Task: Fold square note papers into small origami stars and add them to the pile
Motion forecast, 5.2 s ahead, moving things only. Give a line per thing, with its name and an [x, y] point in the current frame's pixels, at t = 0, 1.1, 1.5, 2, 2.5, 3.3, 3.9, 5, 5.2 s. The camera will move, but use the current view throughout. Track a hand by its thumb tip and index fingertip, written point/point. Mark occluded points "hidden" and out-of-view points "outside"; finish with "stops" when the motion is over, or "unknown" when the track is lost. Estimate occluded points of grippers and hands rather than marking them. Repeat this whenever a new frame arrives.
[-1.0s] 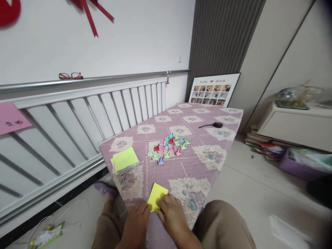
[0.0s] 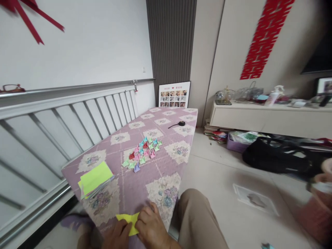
yellow folded note paper: [130, 223] [130, 223] [129, 218] [121, 216] [129, 228] [131, 226] [131, 221] [132, 217] [132, 217]
left hand: [121, 229]/[131, 223] [125, 242]/[130, 239] [120, 235]/[126, 232] [124, 225]/[120, 222] [115, 236]/[108, 222] outside/[129, 234] [122, 240]/[125, 232] [119, 225]/[117, 230] [118, 225]/[119, 226]
right hand: [134, 226]/[137, 226] [141, 232]/[135, 231] [141, 223]/[139, 211] [136, 218]/[136, 209] [137, 213]/[137, 196] [137, 214]/[136, 215] [137, 232]/[135, 231] [136, 220]/[140, 222] [136, 220]/[139, 222]

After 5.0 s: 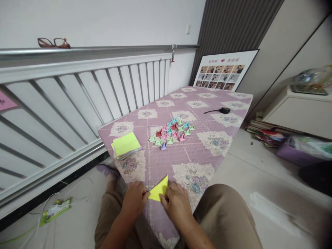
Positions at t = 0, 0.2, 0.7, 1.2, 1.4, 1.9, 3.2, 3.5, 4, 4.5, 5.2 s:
yellow folded note paper: [159, 190] [159, 191] [159, 189] [157, 192] [159, 192] [159, 196] [154, 202] [156, 210] [155, 224] [162, 222] [165, 241]
left hand: [146, 191]/[145, 195] [145, 191]/[146, 193] [158, 214]/[162, 197] [161, 216]/[164, 200] [160, 216]/[164, 200] [156, 218]/[163, 206] [160, 206]/[160, 207] [155, 210]/[155, 207] [158, 225]/[160, 222] [158, 225]/[156, 219] [153, 230]/[149, 196]
right hand: [163, 194]/[166, 198] [163, 195]/[166, 197] [165, 194]/[166, 193] [159, 183]/[163, 185] [164, 179]/[166, 182] [163, 195]/[160, 181] [162, 208]/[161, 204] [165, 225]/[165, 212] [171, 224]/[170, 227] [162, 217]/[162, 214] [164, 234]/[159, 242]

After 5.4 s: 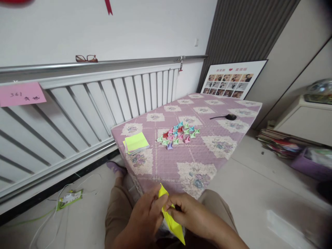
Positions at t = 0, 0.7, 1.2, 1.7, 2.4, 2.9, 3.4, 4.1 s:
yellow folded note paper: [171, 218] [170, 219] [168, 210] [169, 205] [166, 186] [160, 187] [160, 192] [155, 198]
left hand: [157, 209]/[165, 197] [168, 221]/[164, 222] [165, 224]/[169, 214] [164, 221]/[173, 215] [164, 197]/[164, 184] [161, 197]/[162, 198] [159, 198]/[159, 199] [148, 188]/[146, 195]
right hand: [171, 211]/[166, 217] [178, 214]/[170, 217] [175, 220]/[169, 218] [175, 212]/[167, 209] [170, 193]/[169, 194] [161, 189]/[162, 181] [158, 187]/[160, 190] [154, 188]/[160, 195]

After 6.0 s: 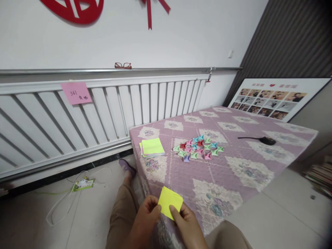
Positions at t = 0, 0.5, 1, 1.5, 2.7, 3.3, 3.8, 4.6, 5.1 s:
yellow folded note paper: [170, 203] [165, 210] [170, 219] [176, 211] [186, 189] stops
left hand: [164, 204]/[160, 204] [163, 201]/[162, 203] [167, 206]/[164, 211] [177, 200]/[173, 201] [189, 220]/[189, 202] [177, 189]/[181, 184] stops
right hand: [168, 204]/[165, 203] [172, 207]/[176, 218] [175, 204]/[177, 215] [184, 203]/[185, 206] [194, 192]/[191, 186] stops

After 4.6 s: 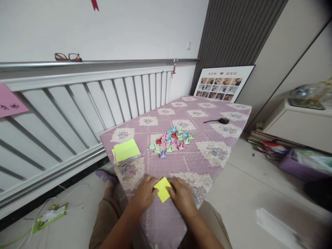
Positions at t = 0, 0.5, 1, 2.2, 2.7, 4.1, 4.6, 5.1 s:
left hand: [156, 190]/[161, 182] [156, 190]/[160, 182] [154, 190]/[157, 185] [155, 190]/[156, 190] [154, 203]/[162, 194] [154, 200]/[164, 191] [154, 203]/[164, 194] [154, 204]/[163, 197]
right hand: [170, 187]/[167, 182] [170, 187]/[166, 181] [170, 188]/[170, 188] [169, 194]/[168, 196] [171, 194]/[169, 193] [168, 194]/[169, 198] [174, 197]/[170, 194] [169, 190]/[172, 189]

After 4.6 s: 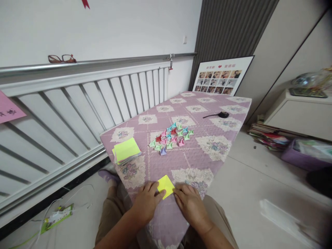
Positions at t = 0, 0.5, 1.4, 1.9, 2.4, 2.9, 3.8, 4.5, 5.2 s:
yellow folded note paper: [165, 187] [165, 186] [166, 187] [164, 188] [160, 193] [161, 203] stops
left hand: [156, 200]/[166, 191] [157, 201]/[165, 193] [162, 189]/[160, 180] [158, 186]/[159, 184] [153, 193]/[155, 195] [155, 209]/[157, 211] [152, 203]/[152, 207] [153, 203]/[153, 205] [159, 203]/[163, 201]
right hand: [176, 193]/[172, 190] [171, 186]/[173, 186] [171, 188]/[171, 181] [168, 188]/[165, 183] [162, 192]/[162, 194] [168, 207]/[166, 209] [167, 199]/[171, 203] [167, 197]/[171, 202] [168, 205]/[163, 203]

